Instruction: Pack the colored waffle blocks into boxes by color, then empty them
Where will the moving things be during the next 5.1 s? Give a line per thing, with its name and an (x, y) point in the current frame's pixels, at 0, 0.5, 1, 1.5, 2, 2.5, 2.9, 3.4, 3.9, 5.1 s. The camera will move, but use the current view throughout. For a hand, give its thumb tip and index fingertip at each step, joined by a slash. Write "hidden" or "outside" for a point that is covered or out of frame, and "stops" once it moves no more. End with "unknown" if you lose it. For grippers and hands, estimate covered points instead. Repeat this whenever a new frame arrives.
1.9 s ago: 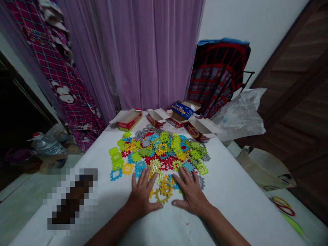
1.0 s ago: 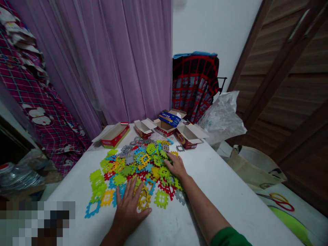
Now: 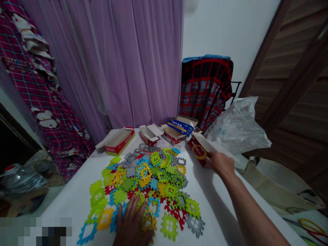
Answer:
red cardboard box with gold round logo: (202, 149) (173, 120) (155, 131) stops
pile of colored waffle blocks: (143, 183) (143, 183) (143, 183) (139, 185) (138, 181) (137, 181) (134, 181) stops
lime green window waffle block: hidden hidden hidden hidden hidden (170, 191) (177, 187) (191, 189) (191, 187) (194, 186)
left hand: (148, 226)/(146, 203) (147, 227)/(146, 204) (150, 223)/(146, 200) (149, 232)/(145, 203) (148, 215)/(146, 198) (143, 220)/(145, 205) stops
right hand: (206, 157)/(206, 158) (174, 128)/(174, 124) (189, 176)/(187, 170) (159, 182)/(159, 171) (166, 212)/(169, 192) (172, 197)/(170, 188) (182, 186)/(178, 186) (200, 186)/(199, 182) (195, 194)/(192, 177) (195, 190)/(198, 185)

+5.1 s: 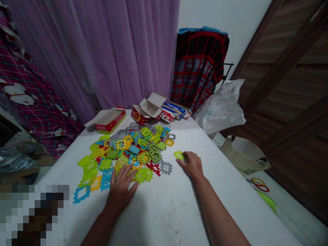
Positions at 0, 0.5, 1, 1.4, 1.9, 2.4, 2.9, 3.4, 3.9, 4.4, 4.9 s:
lime green waffle block: (142, 175) (142, 175) (141, 176) (160, 162) (180, 164) (181, 160) (179, 156) stops
lime green window waffle block: hidden hidden hidden (148, 174) (148, 174) (148, 174) (148, 174) (148, 174) (148, 174) (146, 175) (159, 175)
left hand: (134, 182)/(136, 172) (134, 182)/(137, 172) (136, 181)/(138, 172) (135, 179)/(133, 166) (134, 179)/(134, 167) stops
right hand: (179, 159)/(182, 155) (164, 153)/(163, 143) (142, 183)/(143, 174) (163, 163)/(163, 163) (184, 170)/(188, 166) (182, 165)/(186, 161) (180, 159)/(185, 157) (179, 159)/(185, 157) (166, 168)/(167, 161) (147, 181)/(146, 179) (163, 169)/(160, 169)

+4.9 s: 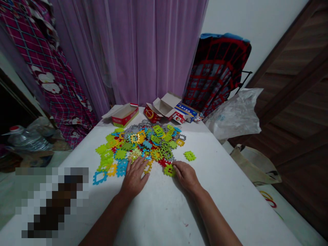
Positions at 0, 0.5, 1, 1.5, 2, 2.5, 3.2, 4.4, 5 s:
lime green window waffle block: (170, 170) (169, 168) (179, 165) (190, 155) (190, 155) (191, 153) (192, 149) stops
right hand: (175, 166)/(171, 165) (165, 173)/(174, 169) (181, 169)/(185, 163) (190, 158)/(196, 151) (189, 159)/(197, 151) (189, 157)/(197, 150) (190, 152)/(199, 147) (157, 160)/(153, 153) (169, 157)/(166, 157)

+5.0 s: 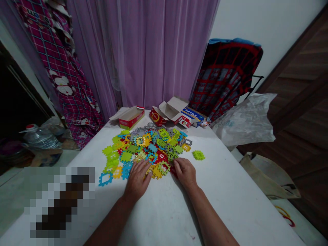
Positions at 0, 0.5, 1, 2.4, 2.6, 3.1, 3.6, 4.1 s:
left hand: (149, 172)/(152, 164) (124, 162)/(122, 154) (128, 162)/(129, 154) (129, 133)/(125, 132) (138, 132)/(136, 132) (172, 152)/(170, 143) (152, 162)/(152, 152) (157, 171)/(160, 165)
right hand: (175, 162)/(172, 162) (184, 162)/(182, 163) (184, 162)/(182, 162) (178, 152)/(182, 146) (173, 151)/(177, 146) (176, 150)/(176, 144) (172, 169)/(173, 158) (171, 162)/(174, 158)

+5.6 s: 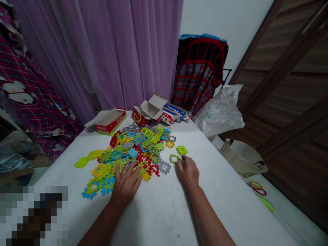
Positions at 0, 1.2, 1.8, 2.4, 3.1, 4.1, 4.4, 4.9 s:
green open-frame waffle block: hidden (156, 160) (169, 163) (174, 167) (172, 156) stops
right hand: (179, 162)/(180, 157) (154, 163)/(156, 157) (167, 165)/(173, 161) (180, 174)/(177, 166) (173, 161)/(177, 156) stops

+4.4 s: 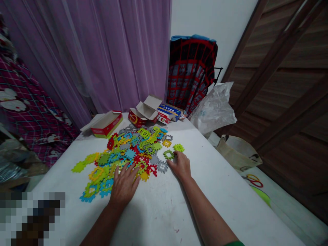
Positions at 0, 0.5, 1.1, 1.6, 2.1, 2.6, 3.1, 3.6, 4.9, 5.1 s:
left hand: (137, 177)/(139, 168) (137, 177)/(139, 168) (137, 177)/(139, 168) (137, 177)/(139, 168) (142, 174)/(143, 167) (167, 161)/(164, 152) (164, 158)/(167, 152) (165, 152)/(172, 152) (170, 158)/(169, 159) (170, 158)/(170, 158)
right hand: (169, 160)/(173, 153) (170, 160)/(173, 154) (174, 159)/(173, 152) (173, 158)/(169, 150) (191, 159)/(193, 165) (200, 156)/(203, 164) stops

